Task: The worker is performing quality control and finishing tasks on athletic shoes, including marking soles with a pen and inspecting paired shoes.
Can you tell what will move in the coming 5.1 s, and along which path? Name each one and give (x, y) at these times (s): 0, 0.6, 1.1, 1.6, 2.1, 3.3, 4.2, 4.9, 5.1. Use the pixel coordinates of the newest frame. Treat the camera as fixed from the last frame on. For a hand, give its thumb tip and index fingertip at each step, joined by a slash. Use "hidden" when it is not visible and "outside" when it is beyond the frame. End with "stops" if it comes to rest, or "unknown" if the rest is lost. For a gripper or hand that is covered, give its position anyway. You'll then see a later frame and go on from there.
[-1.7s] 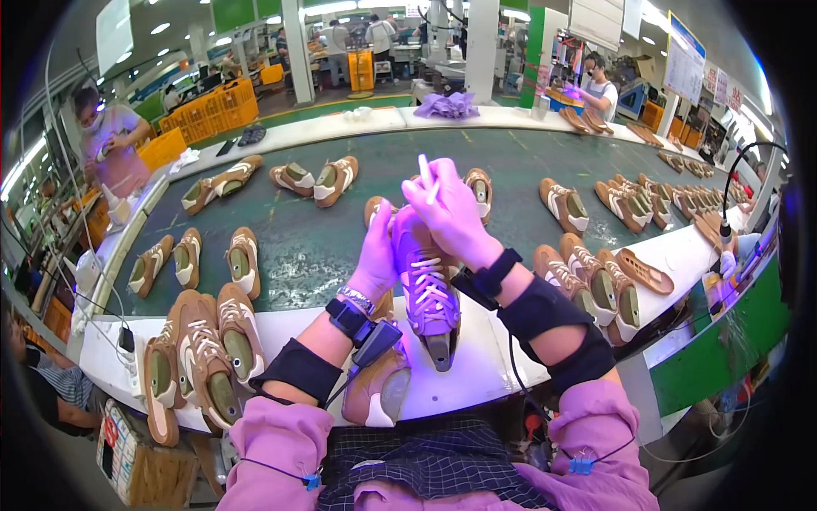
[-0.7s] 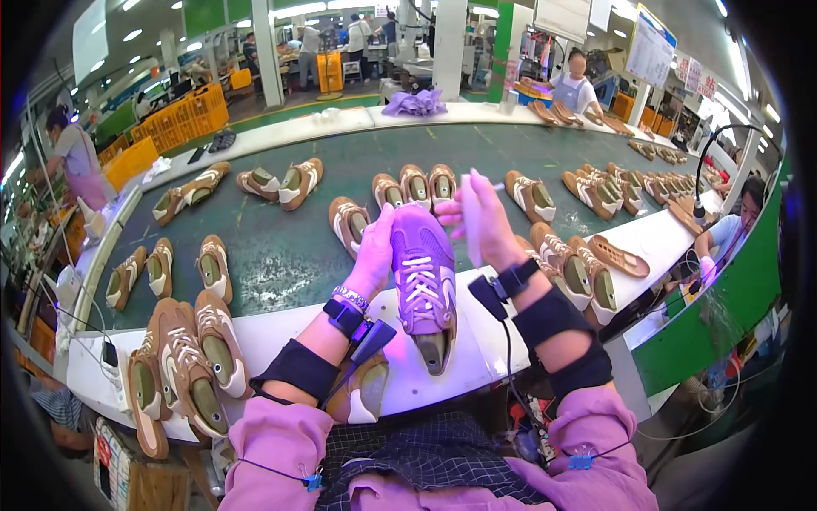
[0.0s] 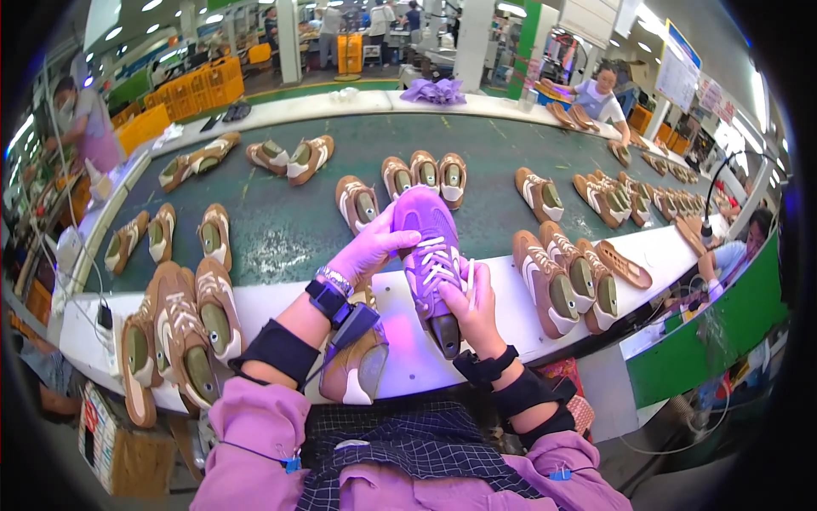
brown sneaker with white laces: (431, 266) (432, 265) (443, 291) (470, 277) (499, 280) (427, 277) (442, 280) (450, 268) (458, 268)
brown sneaker with white laces: (355, 360) (355, 360) (355, 360) (355, 360) (355, 360) (355, 360) (355, 360) (371, 323) (371, 318)
pale rubber cleaning slab: (470, 277) (469, 281) (490, 279) (514, 277) (542, 274) (488, 327) hidden hidden hidden
left hand: (422, 228)/(424, 198) (424, 265)/(424, 215) (426, 242)/(439, 220) (492, 266)/(475, 255) (520, 282)/(505, 258) (400, 227)/(416, 221) (419, 219)/(441, 230) (373, 324)/(361, 316) (368, 324)/(370, 311)
right hand: (442, 286)/(460, 269) (442, 285)/(463, 271) (478, 268)/(471, 264) (486, 227)/(460, 246) (515, 239)/(497, 253) (497, 277)/(483, 277) (471, 285)/(455, 258) (475, 271)/(436, 258) (478, 266)/(442, 256)

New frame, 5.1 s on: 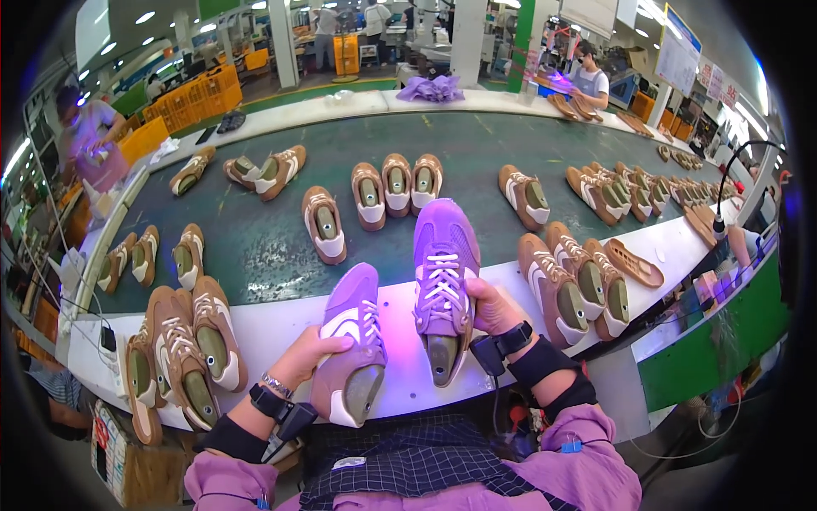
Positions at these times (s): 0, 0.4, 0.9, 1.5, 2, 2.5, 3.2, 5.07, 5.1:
brown sneaker with white laces: (446, 284) (402, 271) (368, 279) (377, 272) (394, 253) (399, 250) stops
brown sneaker with white laces: (350, 345) (325, 286) (308, 299) (307, 287) (277, 265) (283, 265) stops
left hand: (354, 345)/(358, 329) (300, 308)/(329, 280) (284, 324)/(314, 291) (282, 296)/(309, 271) (251, 266)/(265, 253) (258, 269)/(273, 258) (261, 270)/(278, 261) stops
right hand: (466, 282)/(430, 271) (429, 270)/(391, 250) (387, 275)/(356, 266) (390, 243)/(364, 241) (418, 238)/(411, 228) (422, 241)/(415, 236) (422, 244)/(414, 239) stops

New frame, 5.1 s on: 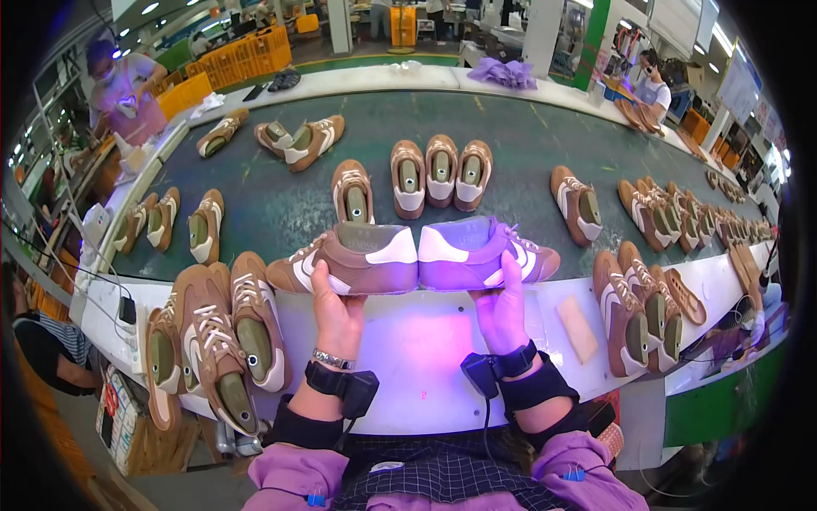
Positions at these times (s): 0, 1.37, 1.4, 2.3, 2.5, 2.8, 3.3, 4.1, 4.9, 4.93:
brown sneaker with white laces: (483, 254) (561, 325) stops
brown sneaker with white laces: (349, 258) (343, 349) stops
brown sneaker with white laces: (352, 192) (336, 209) (358, 207) (477, 287) (485, 339) (392, 326) (351, 331) (374, 335) (392, 294) (396, 290)
brown sneaker with white laces: (407, 178) (407, 178) (407, 178) (407, 178) (407, 178) (407, 178) (389, 174) (396, 230) (522, 266) (521, 271)
left hand: (317, 261)/(336, 247) (370, 181)/(365, 186) (368, 190)/(360, 192) (470, 323)/(431, 281) (428, 343)/(423, 322) (371, 385)/(427, 335) (371, 392)/(379, 348) (359, 366)/(382, 343) (356, 316)/(396, 283) (360, 312)/(398, 281)
right hand: (510, 255)/(495, 242) (444, 307)/(441, 293) (451, 305)/(447, 295) (495, 284)/(456, 269) (526, 313)/(468, 299) (427, 284)/(413, 251) (382, 188)/(405, 182) (408, 245)/(418, 226) (477, 329)/(501, 282) (473, 337)/(501, 289)

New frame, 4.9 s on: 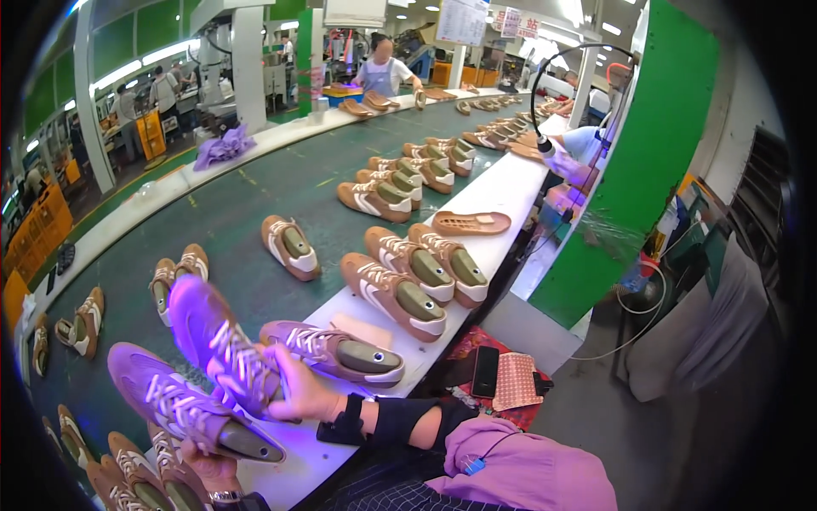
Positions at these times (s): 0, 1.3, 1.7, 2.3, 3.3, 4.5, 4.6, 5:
brown sneaker with white laces: (189, 409) (162, 411) (142, 390) (178, 392) (149, 386) (157, 390) (156, 392) (152, 398)
brown sneaker with white laces: (227, 345) (224, 373) (233, 385) (247, 385) (182, 332) (194, 330) stops
left hand: (185, 439)/(201, 397) (220, 388)/(237, 357) (248, 354)/(270, 325) (254, 318)/(280, 288) (128, 403)/(132, 381) (131, 409)/(135, 390) stops
right hand: (266, 408)/(260, 357) (248, 362)/(247, 378) (270, 399)/(241, 389) (257, 379)/(239, 393) (223, 312)/(215, 298) (228, 321)/(223, 311) stops

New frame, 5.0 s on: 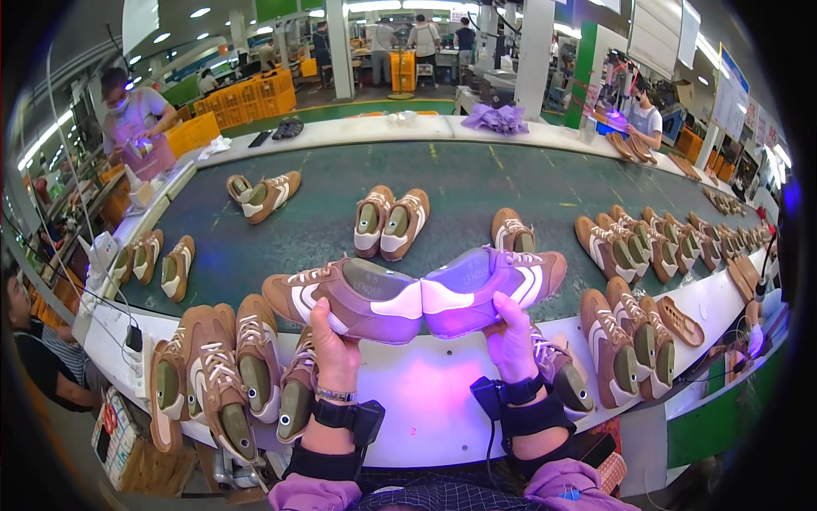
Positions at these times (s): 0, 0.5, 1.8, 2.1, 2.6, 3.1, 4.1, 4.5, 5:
brown sneaker with white laces: (297, 387) (297, 387) (297, 387) (297, 387) (297, 387) (297, 387) (297, 387) (320, 384) (432, 365)
brown sneaker with white laces: (347, 299) (354, 306) (258, 247) stops
brown sneaker with white laces: (489, 290) (480, 298) (456, 321) (455, 184) (421, 184) stops
brown sneaker with white laces: (371, 220) (371, 220) (371, 220) (371, 220) (374, 218) (371, 252) (432, 342) (429, 344) (436, 346)
left hand: (321, 299)/(332, 284) (323, 302)/(341, 285) (374, 321)/(382, 322) (396, 324)/(401, 319) (368, 331)/(372, 326) (355, 315)/(362, 310) (354, 311)/(334, 302) (350, 326)/(340, 321) (409, 325)/(397, 278)
right hand: (502, 295)/(490, 279) (498, 301)/(485, 285) (480, 304)/(445, 288) (460, 180)/(459, 186) (347, 219)/(371, 209) (357, 248)/(360, 249) (484, 367)/(436, 333) (486, 356)/(449, 319) (479, 345)/(451, 319)

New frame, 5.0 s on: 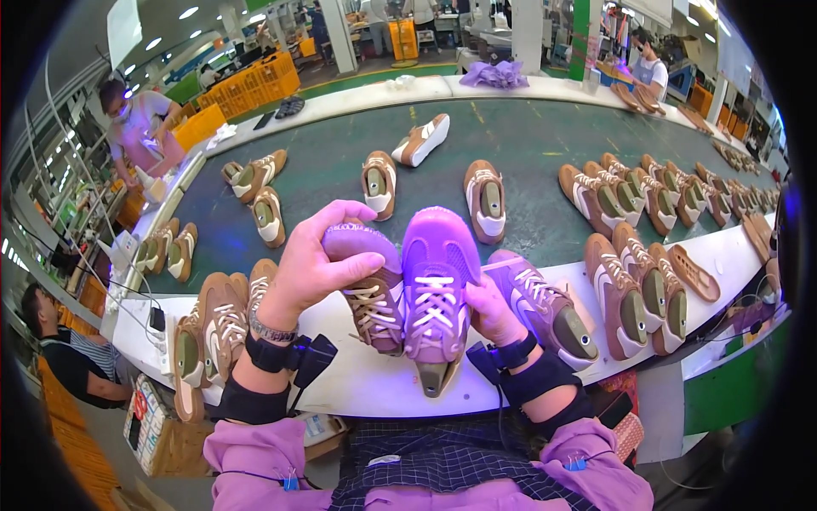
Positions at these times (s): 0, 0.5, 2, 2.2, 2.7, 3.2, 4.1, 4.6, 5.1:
brown sneaker with white laces: (370, 284) (349, 292) (344, 253) (347, 255) (347, 256) (334, 258) (283, 234) stops
brown sneaker with white laces: (438, 296) (426, 310) (453, 235) (453, 237) (452, 236) (459, 235) (417, 143) (410, 131) (410, 131)
brown sneaker with white laces: (379, 184) (379, 184) (379, 184) (379, 184) (379, 184) (379, 184) (379, 184) (347, 183) (386, 223)
left hand: (378, 262)/(368, 220) (357, 277)/(349, 219) (335, 257)/(345, 247) (338, 258)/(348, 249) (338, 258)/(348, 250) (333, 260)/(340, 247) (306, 252)/(317, 251) (320, 250)/(329, 251) (314, 286)/(317, 264)
right hand: (463, 287)/(439, 263) (471, 274)/(447, 266) (486, 232)/(477, 223) (485, 235)/(475, 226) (485, 236)/(473, 226) (483, 237)/(476, 224) (451, 134)/(432, 134) (344, 198)/(361, 193) (442, 239)/(413, 228)

